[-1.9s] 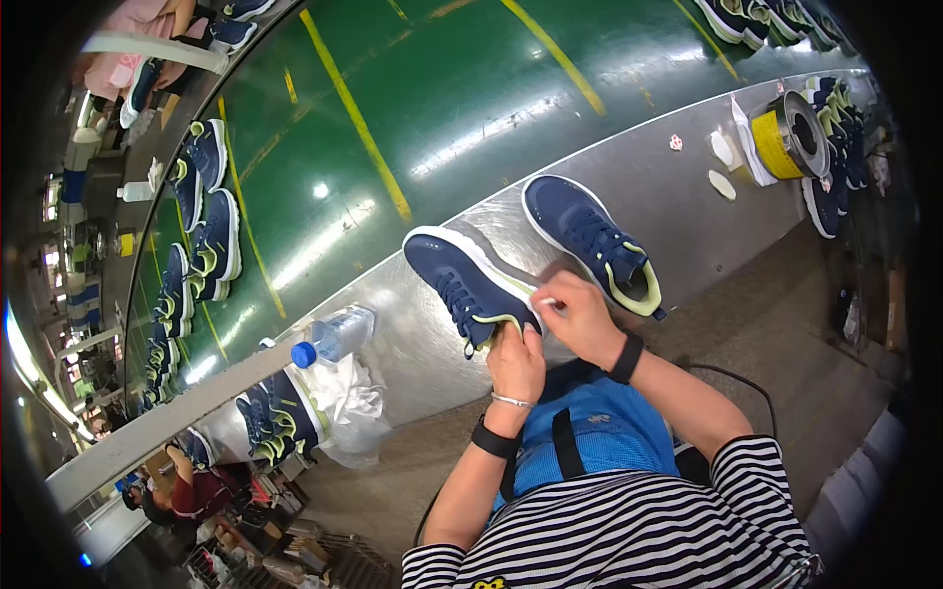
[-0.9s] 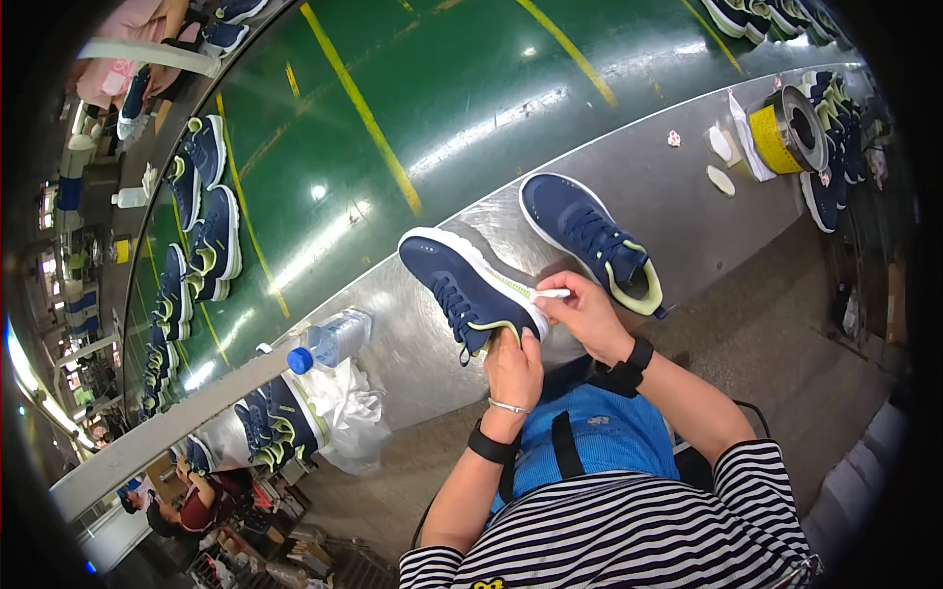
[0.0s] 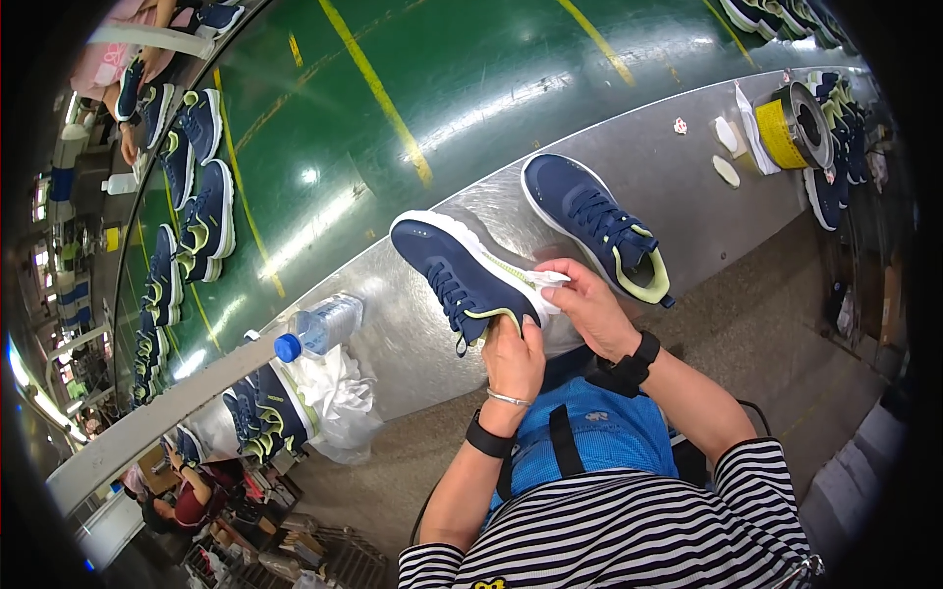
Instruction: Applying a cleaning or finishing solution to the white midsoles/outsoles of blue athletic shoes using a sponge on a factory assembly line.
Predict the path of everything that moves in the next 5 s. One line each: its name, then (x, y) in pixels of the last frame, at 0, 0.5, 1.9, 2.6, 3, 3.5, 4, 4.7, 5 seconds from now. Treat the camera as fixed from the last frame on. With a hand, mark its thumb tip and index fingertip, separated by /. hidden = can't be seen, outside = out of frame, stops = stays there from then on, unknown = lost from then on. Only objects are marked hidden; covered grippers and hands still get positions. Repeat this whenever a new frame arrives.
navy sneaker with white sole: (461, 274) (464, 274) (459, 282) (462, 277) (457, 290) (454, 289) (509, 271) (527, 271) (531, 268)
navy sneaker with white sole: (595, 227) (595, 227) (595, 227) (595, 227) (595, 227) (595, 227) (595, 227) (611, 236) (626, 240)
small white cloth: (548, 278) (560, 296) (553, 303) (541, 306) (485, 285) (459, 269) (693, 181) (683, 182) (683, 182)
left hand: (529, 317)/(516, 312) (531, 321)/(521, 319) (527, 326)/(518, 323) (528, 324)/(519, 324) (521, 332)/(513, 338) (524, 330)/(514, 339) (553, 318)/(536, 316) (517, 311)/(523, 294) (515, 300)/(516, 270)
right hand: (543, 291)/(539, 281) (540, 301)/(545, 297) (540, 309)/(546, 304) (543, 304)/(539, 302) (487, 276)/(482, 274) (469, 269)/(463, 266) (702, 198)/(705, 189) (631, 265)/(612, 250) (640, 282)/(623, 252)

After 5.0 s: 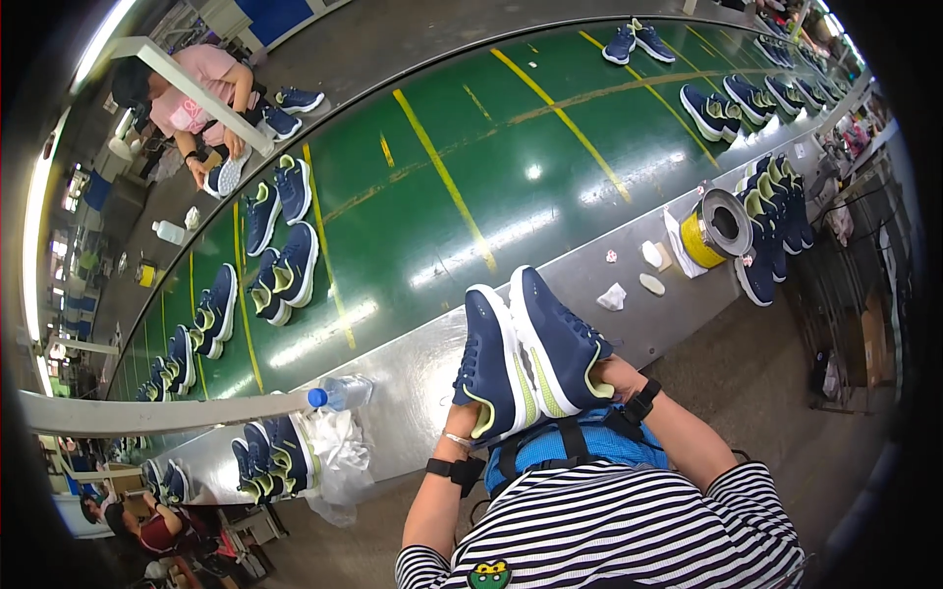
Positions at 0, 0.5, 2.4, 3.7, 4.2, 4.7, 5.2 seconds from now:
navy sneaker with white sole: (558, 342) (560, 333) (568, 385) (569, 386) (535, 401) (547, 437) (558, 425)
small white cloth: (611, 297) (611, 297) (548, 337) (553, 319) (584, 323) (600, 385) (626, 336)
left hand: (484, 390)/(486, 369) (454, 412)/(414, 370) (568, 393)/(549, 380) (565, 398)/(544, 382) (532, 388)/(540, 402) (563, 423)/(552, 441) (561, 420)/(558, 435)
right hand: (577, 374)/(564, 353) (573, 356)/(560, 349) (553, 336)/(551, 334) (559, 330)/(558, 328) (597, 333)/(588, 330) (611, 400)/(604, 397) (625, 350)/(618, 349)

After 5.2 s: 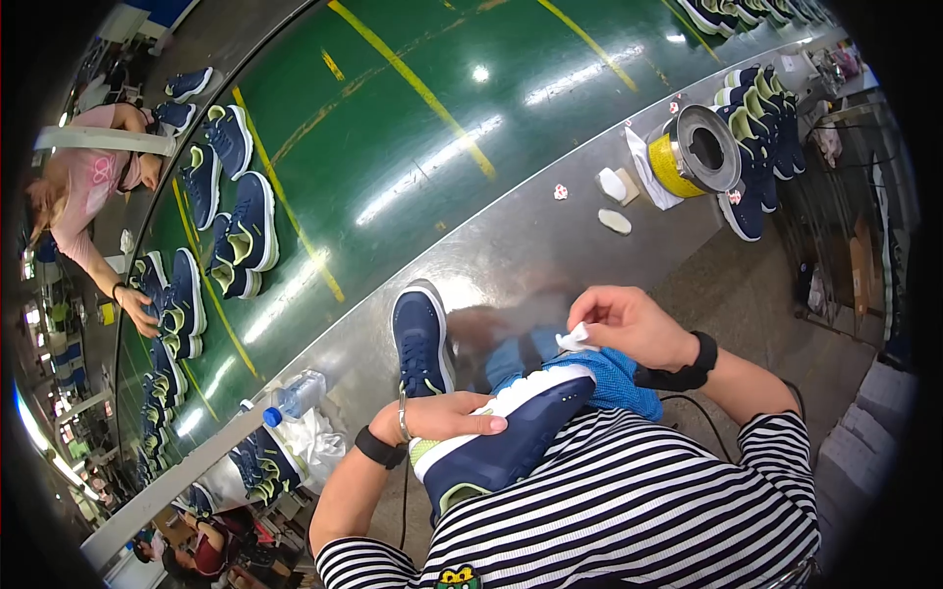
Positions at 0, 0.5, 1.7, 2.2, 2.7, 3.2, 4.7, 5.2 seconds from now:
navy sneaker with white sole: (504, 434) (508, 446) (511, 452) (511, 442) (505, 430) (501, 443) (504, 305) (498, 315)
small white cloth: (575, 340) (547, 393) (570, 399) (533, 363) (592, 373) (573, 389) (559, 241) (559, 241)
left hand: (508, 424)/(514, 421) (522, 431)/(522, 428) (526, 443)/(525, 426) (526, 434)/(525, 410) (519, 428)/(521, 399) (515, 437)/(519, 409) (493, 321)/(493, 305) (392, 398)/(353, 361)
right hand: (577, 343)/(569, 341) (570, 390)/(574, 381) (585, 405)/(583, 398) (551, 364)/(554, 359) (599, 374)/(596, 364) (578, 400)/(582, 391) (558, 334)/(551, 282) (522, 337)/(521, 293)

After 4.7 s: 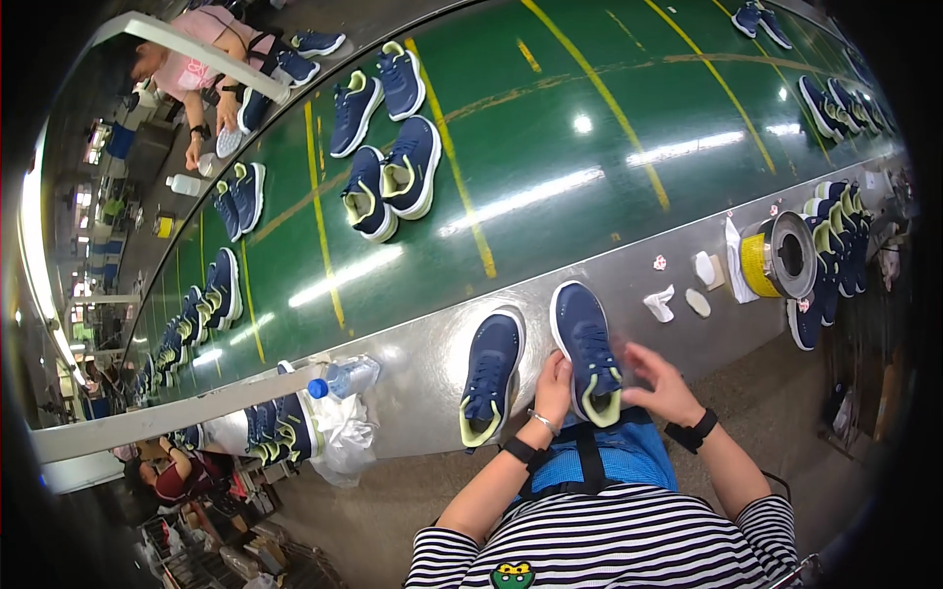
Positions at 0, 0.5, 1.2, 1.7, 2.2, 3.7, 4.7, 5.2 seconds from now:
navy sneaker with white sole: (491, 374) (491, 374) (497, 368) (488, 370) (508, 357) (508, 369) (510, 351) (515, 370)
navy sneaker with white sole: (585, 352) (574, 360) (570, 361) (565, 364) (547, 352) (563, 359) stops
small white cloth: (659, 303) (659, 303) (659, 303) (659, 303) (659, 303) (659, 303) (479, 379) (648, 311)
left hand: (571, 364)/(574, 349) (457, 404)/(430, 357) (480, 413)/(460, 370) (475, 418)/(448, 380) (509, 398)/(472, 366) (477, 378)/(475, 357) (490, 379)/(487, 357) (481, 377)/(483, 354)
right hand: (630, 391)/(637, 343) (591, 387)/(604, 345) (584, 393)/(609, 337) (602, 391)/(608, 342) (580, 384)/(591, 335) (607, 344)/(608, 318) (494, 375)/(492, 376) (657, 304)/(655, 296)

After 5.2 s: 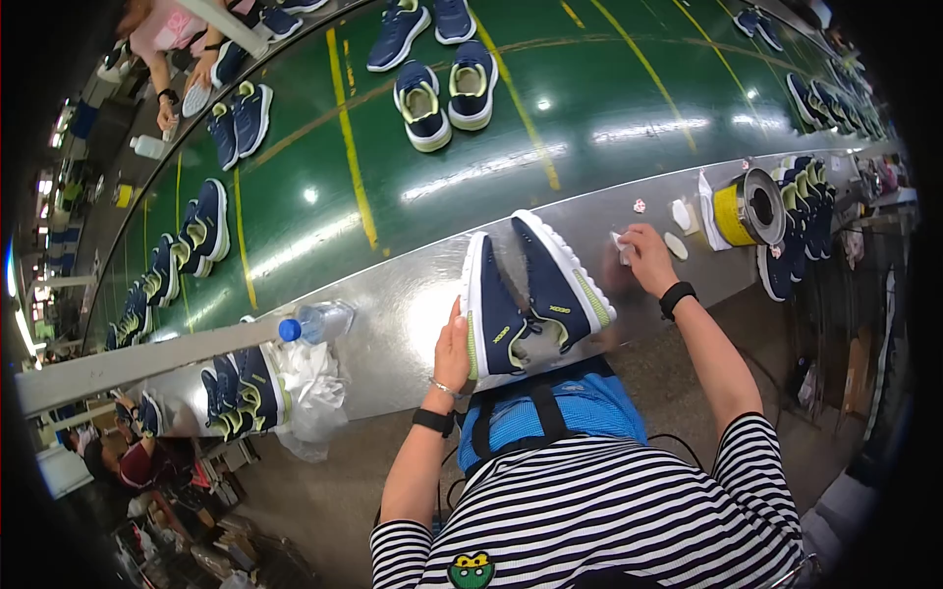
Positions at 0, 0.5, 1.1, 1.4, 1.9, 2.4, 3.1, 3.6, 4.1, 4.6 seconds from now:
navy sneaker with white sole: (492, 312) (452, 292) (446, 272) (455, 269) (462, 278) (476, 291) stops
navy sneaker with white sole: (560, 283) (557, 272) (558, 247) (566, 240) (562, 248) (572, 259) (574, 255) (574, 254) (573, 260) (567, 249)
small white cloth: (622, 247) (622, 243) (622, 243) (622, 243) (622, 243) (622, 243) (622, 243) (622, 243) (622, 243) (609, 287)
left hand: (458, 319)/(457, 299) (413, 299)/(435, 295) (406, 281)/(435, 266) (420, 278)/(450, 262) (433, 283)/(466, 269) (529, 313)/(518, 292) (571, 308)/(557, 305) (571, 312)/(557, 307) (568, 315)/(553, 318) (576, 308)/(562, 304)
right hand: (629, 241)/(627, 233) (569, 267)/(563, 244) (586, 223)/(549, 233) (589, 218)/(549, 224) (588, 224)/(548, 228) (587, 240)/(548, 244) (581, 305)/(576, 279) (595, 310)/(594, 311) (594, 264)/(589, 271) (607, 286)/(606, 278)

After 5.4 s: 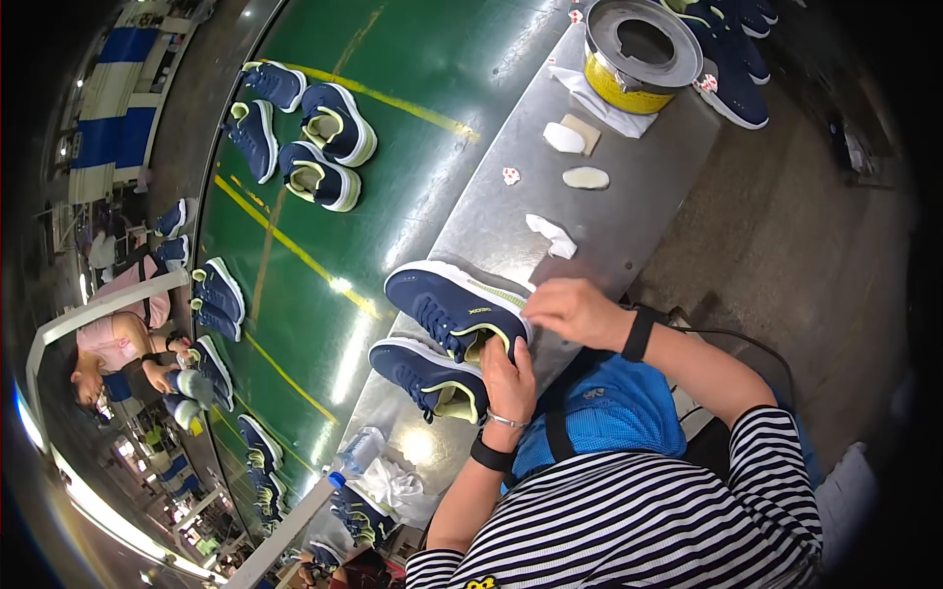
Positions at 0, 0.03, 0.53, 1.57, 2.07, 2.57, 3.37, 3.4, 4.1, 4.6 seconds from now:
navy sneaker with white sole: (429, 380) (429, 380) (429, 380) (429, 380) (429, 380) (429, 380) (429, 380) (429, 380) (411, 318) (435, 18)
navy sneaker with white sole: (458, 308) (457, 307) (458, 307) (451, 323) (452, 328) (450, 333) (453, 336) (452, 338) (458, 262) outside
small white cloth: (551, 236) (551, 236) (551, 236) (486, 296) (528, 359) (476, 295) (513, 292) stops
left hand: (520, 342)/(507, 338) (520, 342)/(508, 337) (524, 339)/(512, 339) (512, 355)/(502, 355) (510, 361)/(500, 357) (506, 366)/(496, 362) (510, 375)/(485, 358) (515, 381)/(486, 360) (414, 347)/(392, 326) (398, 147)/(367, 118)
right hand: (539, 307)/(534, 299) (533, 323)/(529, 317) (525, 301)/(529, 301) (503, 304)/(506, 302) (536, 359)/(537, 357) (484, 285)/(486, 286) (529, 326)/(509, 307) (520, 348)/(499, 329) (476, 308)/(449, 279) (498, 30)/(476, 23)

